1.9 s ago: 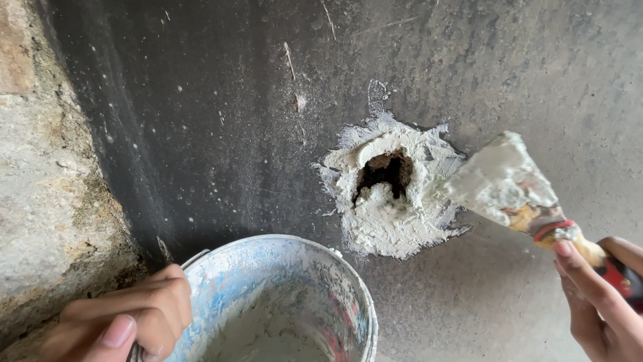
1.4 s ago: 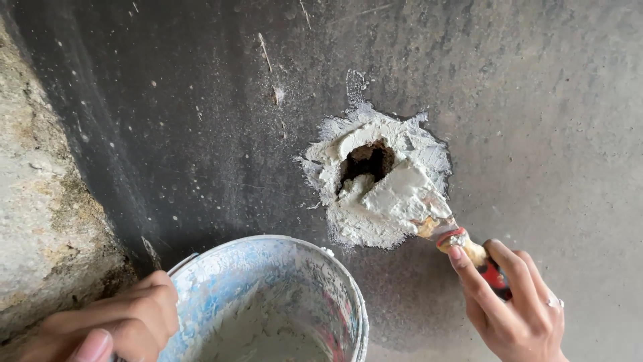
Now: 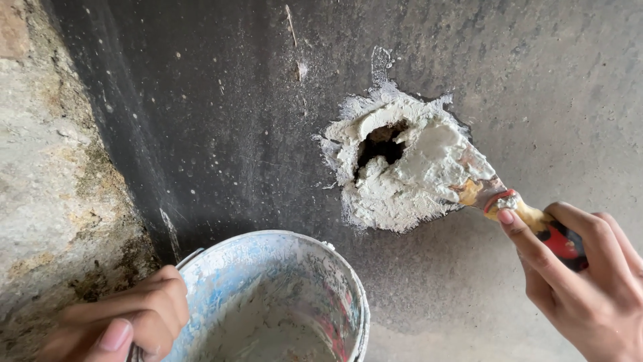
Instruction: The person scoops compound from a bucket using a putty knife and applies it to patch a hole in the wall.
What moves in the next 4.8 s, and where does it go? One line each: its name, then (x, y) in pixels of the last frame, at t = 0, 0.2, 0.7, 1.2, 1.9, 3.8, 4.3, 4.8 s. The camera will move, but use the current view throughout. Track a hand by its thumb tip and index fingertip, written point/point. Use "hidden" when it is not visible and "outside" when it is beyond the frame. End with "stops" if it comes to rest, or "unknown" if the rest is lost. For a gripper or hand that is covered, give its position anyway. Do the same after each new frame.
putty knife with red and black handle: (492, 197) (499, 209) (439, 233) (424, 242) (439, 249) (452, 253) (497, 221) (490, 211)
left hand: (132, 313)/outside (128, 315)/outside (125, 327)/outside (129, 329)/(130, 359) (132, 311)/(136, 351) (31, 317)/(41, 332) unknown
right hand: (534, 244)/(504, 213) (525, 266)/(510, 233) (466, 276)/(449, 249) (440, 281)/(439, 262) (452, 291)/(450, 268) (440, 284)/(458, 276) (471, 253)/(493, 248) (465, 254)/(510, 218)

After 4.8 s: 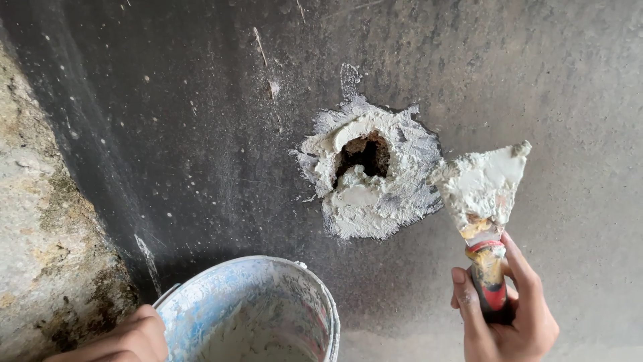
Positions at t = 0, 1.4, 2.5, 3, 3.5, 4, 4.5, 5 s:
paint-stained white bucket: hidden outside outside (317, 361) (308, 350) (298, 350) (289, 344) (284, 344)
putty knife with red and black handle: (483, 231) (437, 227) (462, 199) (493, 202) (470, 175) (519, 163) (447, 200) (458, 177)
right hand: (461, 273)/(502, 237) (454, 283)/(480, 224) (487, 249)/(503, 198) (525, 248)/(538, 204) (512, 219)/(506, 178) (549, 212)/(565, 173) (504, 228)/(478, 202) (516, 218)/(495, 177)

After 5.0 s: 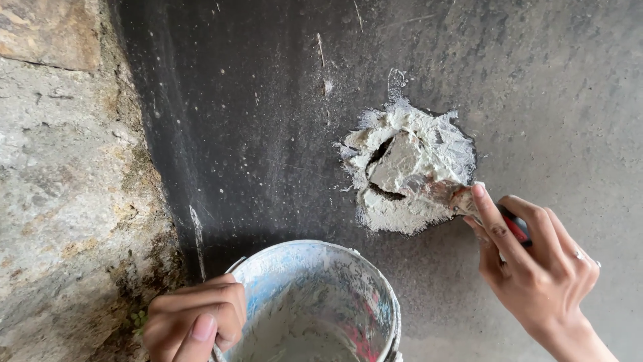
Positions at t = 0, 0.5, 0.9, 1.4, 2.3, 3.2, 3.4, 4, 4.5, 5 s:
paint-stained white bucket: (309, 307) (307, 310) (302, 310) (297, 304) (293, 305) (298, 313) (297, 311) (293, 313) stops
putty knife with red and black handle: (450, 194) (450, 209) (457, 220) (501, 246) (440, 258) (426, 268) (440, 284) (406, 258) (413, 253) (405, 253)
left hand: (209, 306)/(211, 345) (204, 310)/(210, 351) (200, 313)/(204, 349) (195, 308)/(200, 348) (178, 313)/(188, 357) (185, 316)/outside (182, 318)/outside (181, 319)/(185, 360) (178, 307)/(185, 355) (182, 320)/outside
right hand: (499, 229)/(477, 194) (491, 242)/(475, 206) (497, 251)/(483, 221) (527, 287)/(525, 250) (458, 294)/(460, 263) (442, 306)/(448, 269) (447, 317)/(456, 285) (412, 288)/(424, 259) (411, 290)/(433, 258) (415, 288)/(421, 258)

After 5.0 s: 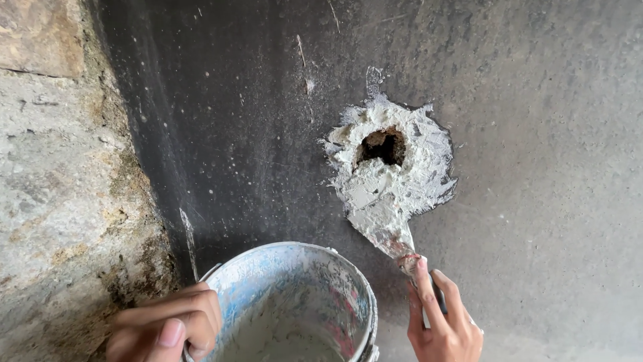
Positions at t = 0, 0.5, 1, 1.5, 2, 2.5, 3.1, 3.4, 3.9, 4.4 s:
paint-stained white bucket: (287, 308) (305, 327) (305, 317) (304, 313) (304, 312) (291, 311) (291, 324) (298, 329) (303, 332) (306, 331)
putty knife with red and black handle: (404, 256) (449, 258) (422, 262) (430, 279) (402, 251) (426, 294) (411, 257) (416, 273) (392, 265) (397, 265)
left hand: (183, 313)/(184, 361) (201, 325)/outside (202, 323)/outside (201, 325)/outside (192, 316)/outside (182, 322)/outside (183, 332)/outside (193, 332)/outside (206, 331)/outside (201, 331)/outside
right hand: (415, 291)/(419, 260) (446, 293)/(468, 264) (420, 294)/(437, 269) (429, 313)/(449, 288) (403, 283)/(421, 261) (426, 324)/(440, 298) (424, 288)/(413, 291) (435, 303)/(424, 309) (413, 296)/(400, 294) (418, 296)/(413, 296)

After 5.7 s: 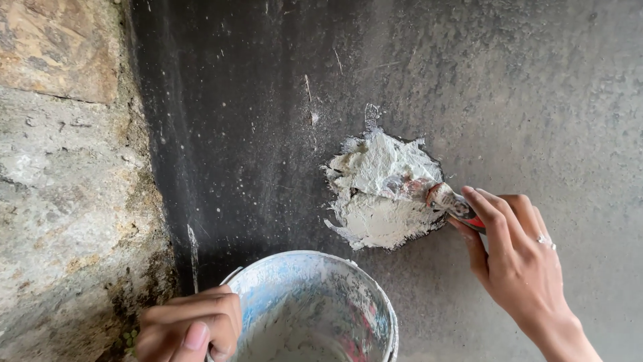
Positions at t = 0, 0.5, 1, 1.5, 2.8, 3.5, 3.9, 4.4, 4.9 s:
paint-stained white bucket: (309, 313) (298, 306) (287, 306) (278, 350) outside outside outside outside outside
putty knife with red and black handle: (430, 193) (444, 190) (479, 191) (451, 291) outside outside outside outside outside
left hand: (203, 314)/(211, 361) (188, 323)/outside (180, 331)/outside outside outside outside outside outside outside
right hand: (460, 225)/(471, 192) (486, 231)/(484, 186) (518, 228)/(517, 186) (457, 314)/(465, 283) outside outside outside outside outside

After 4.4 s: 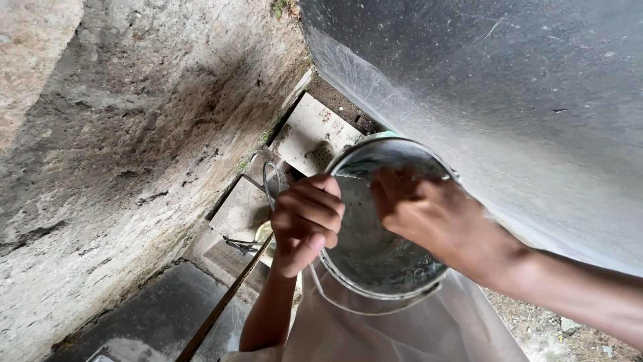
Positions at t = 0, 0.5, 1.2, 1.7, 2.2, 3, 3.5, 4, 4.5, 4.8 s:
paint-stained white bucket: (388, 219) (383, 214) (399, 206) (407, 210) (420, 213) (419, 211) (411, 212) stops
putty knife with red and black handle: (364, 177) (387, 174) (412, 192) (395, 176) (408, 179) (416, 176) (419, 179) (395, 176) (380, 175) (419, 184)
left hand: (321, 233)/(317, 245) (315, 208)/(310, 223) (339, 202)/(328, 166) (346, 206)/(336, 163) (363, 197)/(354, 160) (366, 197)/(354, 156) (352, 195)/(342, 154) (353, 192)/(344, 154) (357, 195)/(349, 155) (355, 197)/(346, 155)
right hand: (422, 211)/(415, 216) (451, 224)/(432, 214) (447, 243)/(420, 233) (421, 218)/(408, 213) (452, 220)/(427, 203) (452, 210)/(438, 182) (464, 217)/(428, 187) (462, 218)/(426, 215) (442, 201)/(396, 192) (475, 206)/(450, 180)

